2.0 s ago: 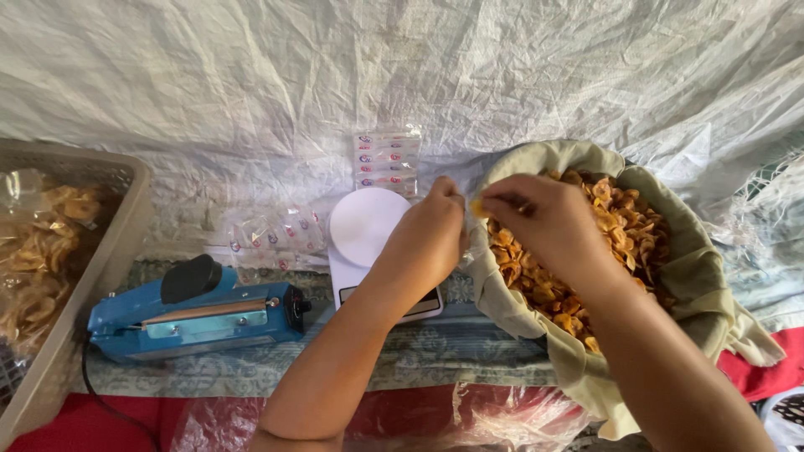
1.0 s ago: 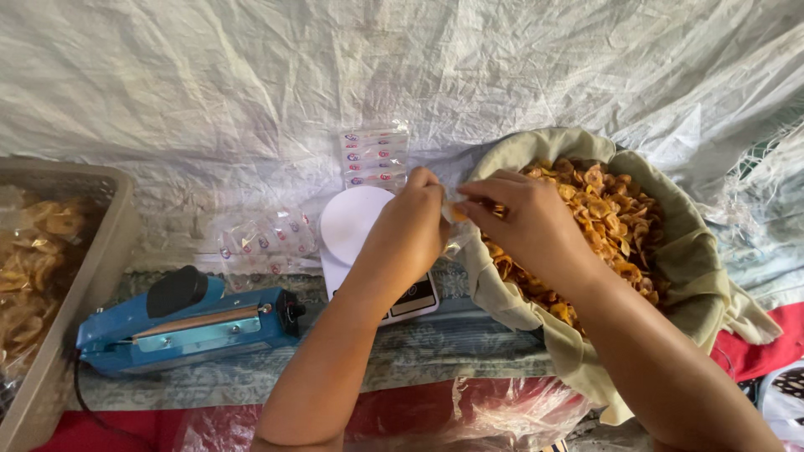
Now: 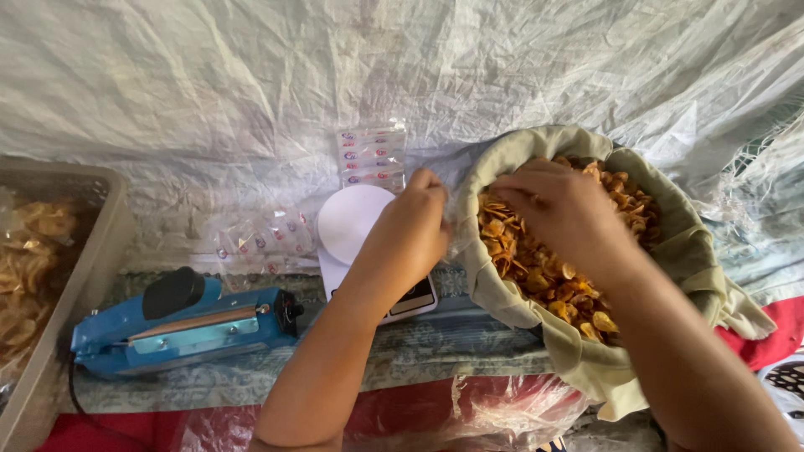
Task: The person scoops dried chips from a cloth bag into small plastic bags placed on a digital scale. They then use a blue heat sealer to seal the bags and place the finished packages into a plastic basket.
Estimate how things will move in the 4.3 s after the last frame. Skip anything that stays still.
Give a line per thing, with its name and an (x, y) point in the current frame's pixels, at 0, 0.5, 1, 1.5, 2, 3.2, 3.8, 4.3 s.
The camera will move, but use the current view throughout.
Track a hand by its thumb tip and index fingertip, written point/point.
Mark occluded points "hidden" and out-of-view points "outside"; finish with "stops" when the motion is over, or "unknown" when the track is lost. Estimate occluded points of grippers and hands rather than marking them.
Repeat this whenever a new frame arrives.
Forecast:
left hand: (444, 230)/(440, 208) (440, 225)/(436, 217) (449, 232)/(444, 212) (445, 220)/(443, 198) (441, 208)/(445, 183) (446, 223)/(444, 201) (445, 223)/(441, 217) (447, 223)/(441, 215)
right hand: (501, 202)/(493, 193) (549, 233)/(539, 221) (478, 218)/(468, 199) (476, 196)/(470, 186) (568, 270)/(558, 251) (503, 196)/(501, 182) (556, 204)/(554, 193) (580, 218)/(583, 214)

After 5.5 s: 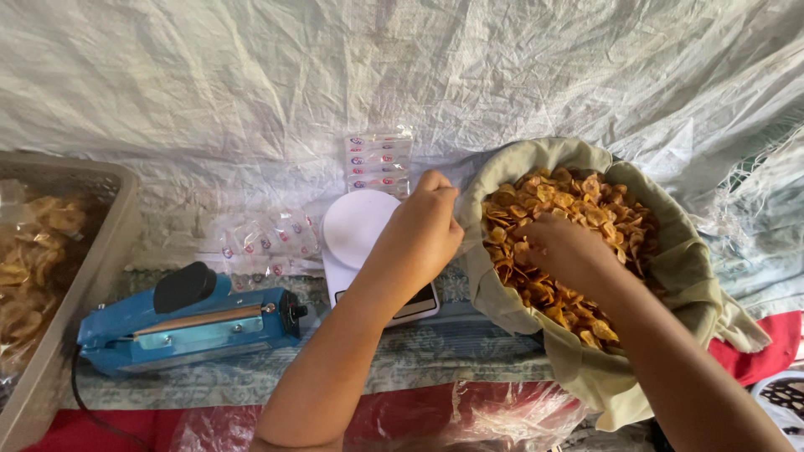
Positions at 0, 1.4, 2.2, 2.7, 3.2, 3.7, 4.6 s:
small clear plastic bag: (459, 229) (461, 235) (468, 232) (464, 233) (479, 234) (472, 232) (471, 235)
left hand: (452, 220)/(452, 201) (454, 229)/(449, 222) (463, 232)/(458, 212) (457, 230)/(451, 218) (470, 237)/(467, 215) (461, 224)/(461, 213) (460, 224)/(457, 215)
right hand: (527, 251)/(520, 233) (579, 250)/(567, 235) (542, 214)/(538, 204) (583, 250)/(577, 237) (521, 204)/(514, 185) (540, 263)/(576, 209) (544, 229)/(532, 205)

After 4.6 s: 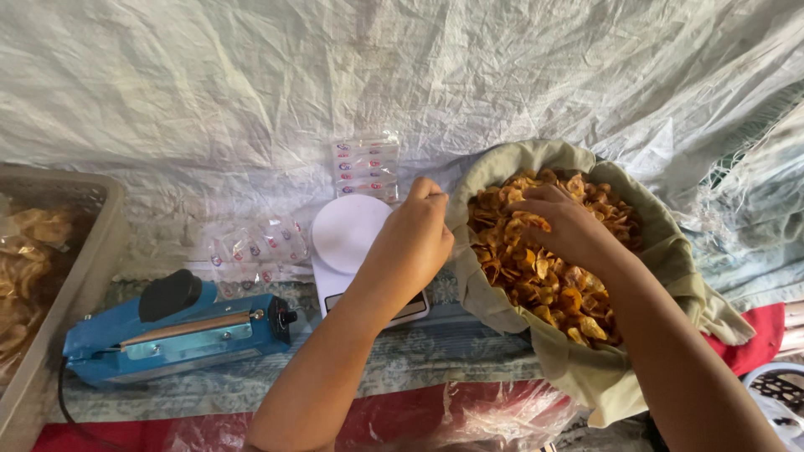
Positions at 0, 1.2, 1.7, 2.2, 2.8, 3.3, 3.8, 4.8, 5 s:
small clear plastic bag: (451, 237) (447, 239) (447, 238) (441, 231) (439, 228) stops
left hand: (440, 227)/(436, 219) (436, 230)/(431, 222) (437, 227)/(432, 216) (430, 221)/(431, 203) (426, 220)/(426, 202) (430, 216)/(431, 190) (438, 225)/(436, 195) (431, 223)/(426, 198) (429, 220)/(429, 192)
right hand: (524, 229)/(512, 206) (553, 213)/(536, 210) (538, 215)/(532, 201) (498, 186)/(491, 173) (522, 197)/(523, 192) (494, 183)/(481, 170) (473, 205)/(467, 189) (460, 207)/(452, 179) (500, 192)/(494, 168)

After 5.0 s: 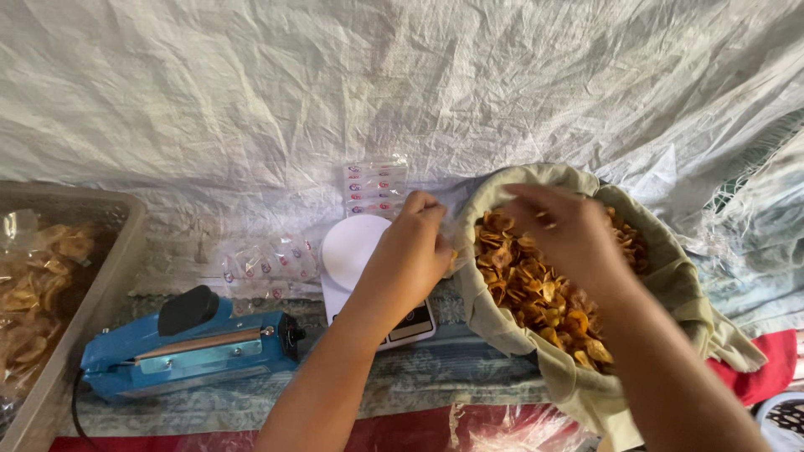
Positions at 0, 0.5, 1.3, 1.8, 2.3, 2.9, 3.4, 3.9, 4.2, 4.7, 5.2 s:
small clear plastic bag: (451, 249) (457, 247) (456, 255) (459, 257) (460, 253) (460, 263) (450, 247) (454, 252) (460, 254) stops
left hand: (442, 243)/(443, 216) (444, 237)/(446, 209) (445, 243)/(447, 217) (446, 244)/(448, 224) (452, 248)/(452, 224) (452, 245)/(455, 223) (441, 238)/(441, 209) (443, 238)/(445, 217) (449, 243)/(447, 226) (454, 252)/(457, 224) (452, 243)/(457, 218)
right hand: (511, 218)/(506, 195) (562, 300)/(574, 255) (531, 223)/(532, 218) (539, 248)/(546, 243) (487, 226)/(477, 203) (541, 221)/(539, 212) (522, 218)/(520, 209) (551, 240)/(550, 233) (550, 233)/(553, 228) (513, 218)/(504, 209) (564, 242)/(565, 237)

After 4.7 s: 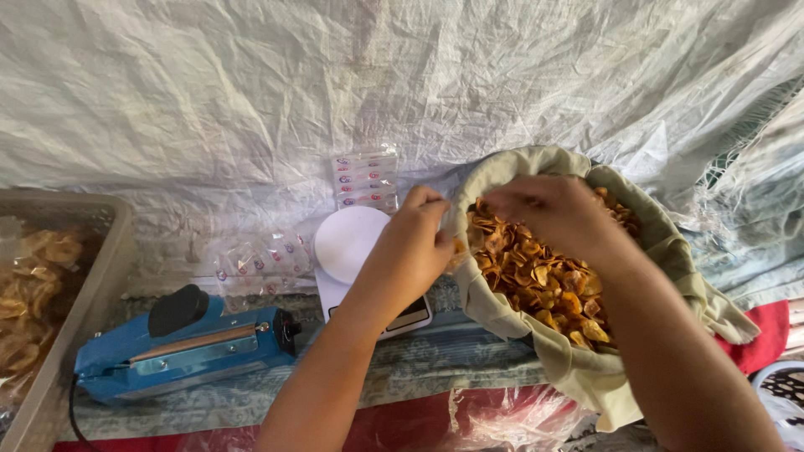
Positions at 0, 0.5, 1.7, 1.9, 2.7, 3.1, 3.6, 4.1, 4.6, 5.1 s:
small clear plastic bag: (455, 244) (453, 242) (451, 234) (449, 237) (441, 234) (440, 234) (421, 222) (408, 217) (392, 220) (372, 246)
left hand: (444, 239)/(446, 211) (441, 230)/(446, 205) (435, 228)/(437, 205) (441, 231)/(440, 211) (429, 224)/(431, 200) (433, 229)/(430, 205) (412, 215)/(412, 189) (391, 210)/(396, 203) (373, 207)/(359, 212) (360, 260)/(357, 258)
right hand: (502, 204)/(494, 195) (555, 227)/(556, 222) (549, 217)/(556, 205) (552, 215)/(556, 210) (544, 204)/(548, 199) (512, 181)/(509, 169) (431, 220)/(432, 192) (424, 195)/(422, 184) (407, 193)/(402, 185) (392, 246)/(392, 231)

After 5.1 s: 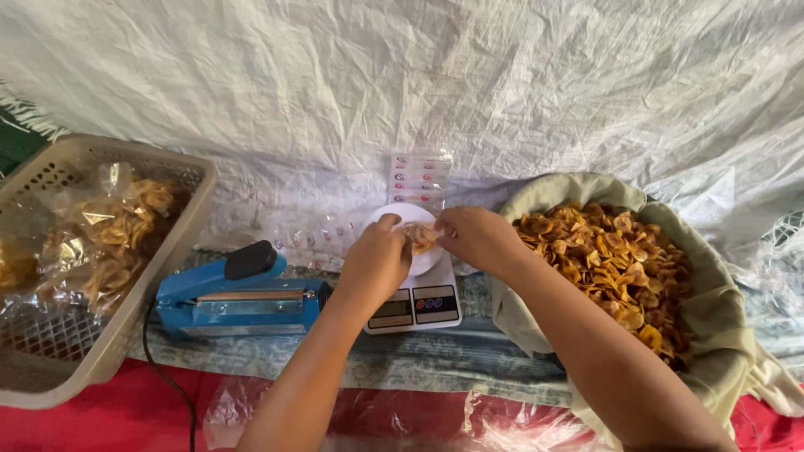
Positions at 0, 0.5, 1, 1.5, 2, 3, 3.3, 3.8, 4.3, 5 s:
small clear plastic bag: (421, 236) (420, 238) (420, 238) (422, 239) (415, 240) (435, 187) (440, 207) (447, 219) (422, 206) (414, 236)
left hand: (407, 246)/(405, 245) (417, 226)/(426, 214) (420, 254)/(429, 254) (417, 249)/(432, 227) (411, 243)/(427, 223) (420, 171)/(438, 149) (423, 198)/(445, 171) (435, 213)/(454, 193) (407, 209)/(427, 187) (402, 237)/(412, 236)
right hand: (438, 240)/(441, 226) (514, 234)/(511, 226) (638, 268)/(633, 257) (575, 264)/(579, 257) (420, 270)/(421, 258) (613, 254)/(620, 246) (598, 262)/(606, 251) (548, 199)/(543, 184) (513, 203)/(506, 191) (635, 240)/(633, 218)

